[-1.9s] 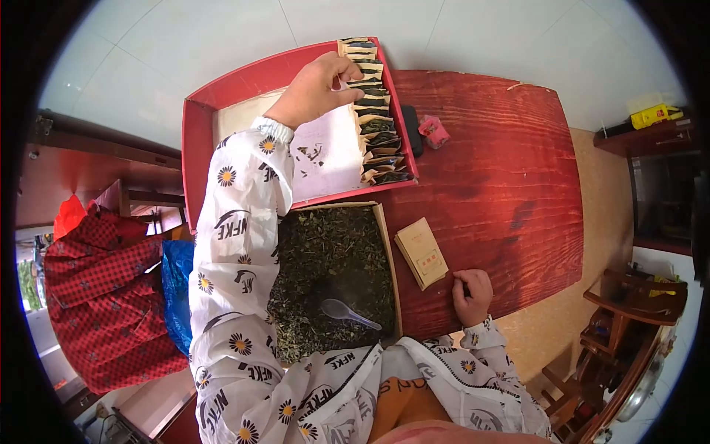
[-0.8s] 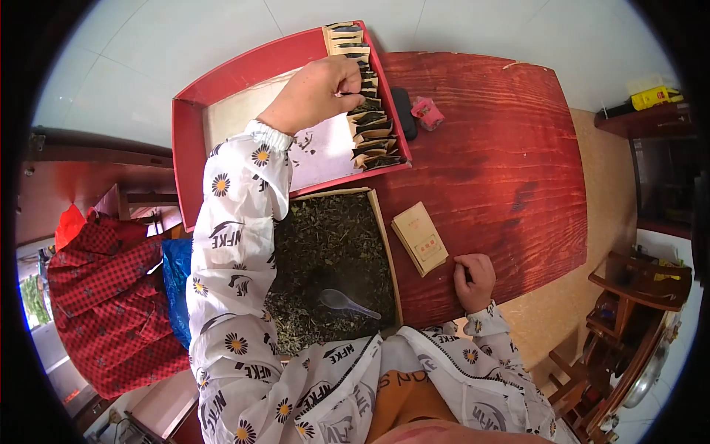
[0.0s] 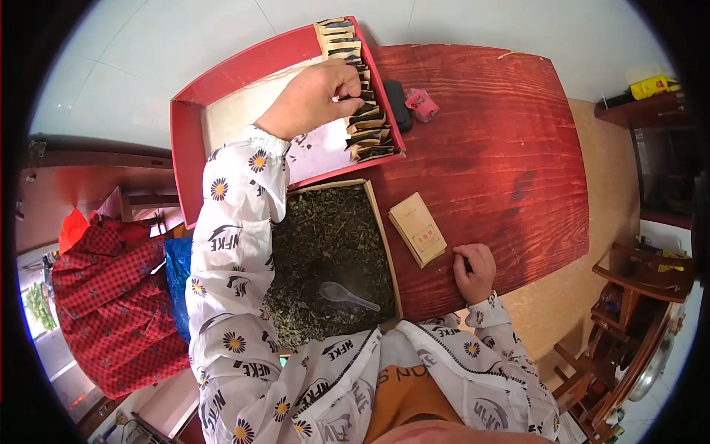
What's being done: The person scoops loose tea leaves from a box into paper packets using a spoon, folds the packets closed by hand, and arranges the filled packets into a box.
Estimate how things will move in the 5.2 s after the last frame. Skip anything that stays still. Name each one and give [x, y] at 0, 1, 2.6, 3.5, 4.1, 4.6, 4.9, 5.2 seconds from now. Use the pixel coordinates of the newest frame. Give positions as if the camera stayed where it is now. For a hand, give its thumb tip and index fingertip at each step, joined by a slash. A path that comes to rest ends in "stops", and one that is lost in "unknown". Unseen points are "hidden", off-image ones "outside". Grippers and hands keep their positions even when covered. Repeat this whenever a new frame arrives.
left hand: [355, 103]/[343, 95] [361, 111]/[348, 102] [362, 124]/[350, 106] [351, 139]/[357, 134] [343, 111]/[333, 92] [376, 141]/[359, 142] [361, 159]/[341, 162] [334, 70]/[339, 81]

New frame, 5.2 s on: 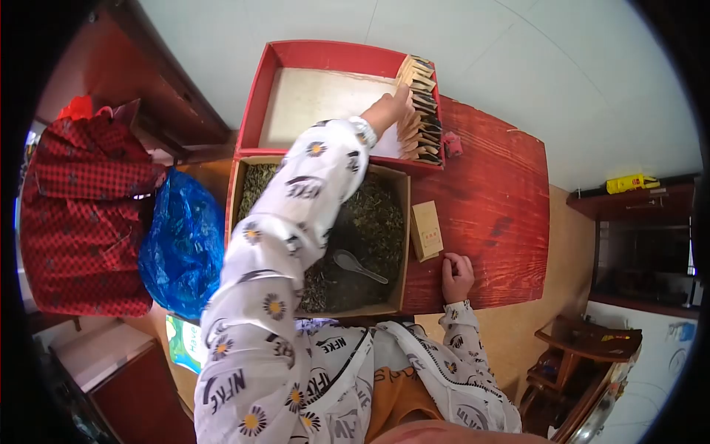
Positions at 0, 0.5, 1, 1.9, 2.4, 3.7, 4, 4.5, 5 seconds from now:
brown paper packet: [427, 229] [427, 229] [427, 229] [427, 229] [427, 229] [427, 225] [450, 226] [288, 292] [274, 294]
left hand: [408, 93]/[399, 103] [410, 94]/[409, 91] [408, 98]/[407, 94] [411, 64]/[424, 79] [417, 82]/[433, 100] [295, 308]/[296, 302] [297, 306]/[298, 300] [297, 285]/[308, 263] [290, 292]/[288, 269]
right hand: [447, 261]/[448, 256] [454, 184]/[462, 167] [421, 164]/[439, 135] [418, 88]/[435, 72] [466, 123]/[457, 115] [439, 251]/[426, 230] [464, 243]/[461, 237] [373, 268]/[373, 266] [455, 103]/[448, 92]

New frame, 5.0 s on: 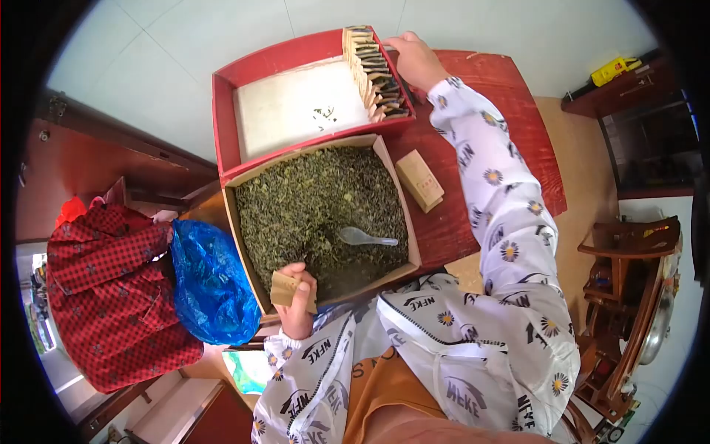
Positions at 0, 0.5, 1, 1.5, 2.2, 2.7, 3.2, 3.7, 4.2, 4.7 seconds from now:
brown paper packet: [292, 292] [288, 288] [287, 286] [288, 286] [287, 284] [288, 285] [303, 278] [335, 278] [333, 279] [312, 272]
row of filled paper tea packets: [374, 74] [378, 77] [376, 77] [375, 77] [375, 69] [384, 89] stops
left hand: [305, 285]/[298, 265] [298, 281]/[293, 264] [297, 278]/[293, 263] [297, 277]/[293, 262] [297, 275]/[293, 261] [297, 279]/[294, 259] [327, 279]/[308, 258] [343, 277]/[341, 256] [344, 281]/[339, 256] [322, 266]/[314, 255]
right hand: [392, 53]/[382, 45] [378, 50]/[363, 48] [375, 48]/[362, 49] [358, 47]/[355, 46] [353, 103]/[366, 79] [377, 186]/[374, 174] [372, 250]/[371, 232] [345, 280]/[339, 278] [341, 277]/[335, 278] [394, 442]/outside

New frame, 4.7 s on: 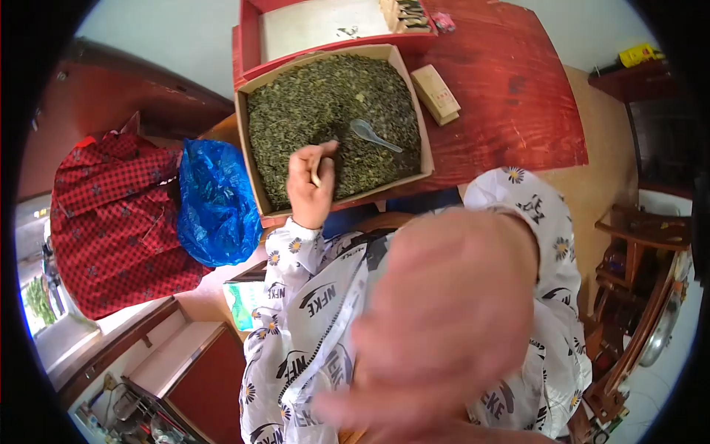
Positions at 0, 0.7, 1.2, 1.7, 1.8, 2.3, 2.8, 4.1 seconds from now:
brown paper packet: [316, 170] [312, 154] [354, 171] [356, 178] [358, 181] [339, 177] [334, 147] [355, 167]
left hand: [328, 161]/[320, 148] [320, 151]/[322, 148] [316, 174]/[323, 173] [322, 182]/[328, 179] [326, 185]/[332, 179] [335, 188]/[335, 176] [334, 161]/[329, 135] [343, 181]/[333, 135]
right hand: [381, 338]/[362, 346] [341, 171]/[332, 153] [367, 158]/[359, 157] unknown

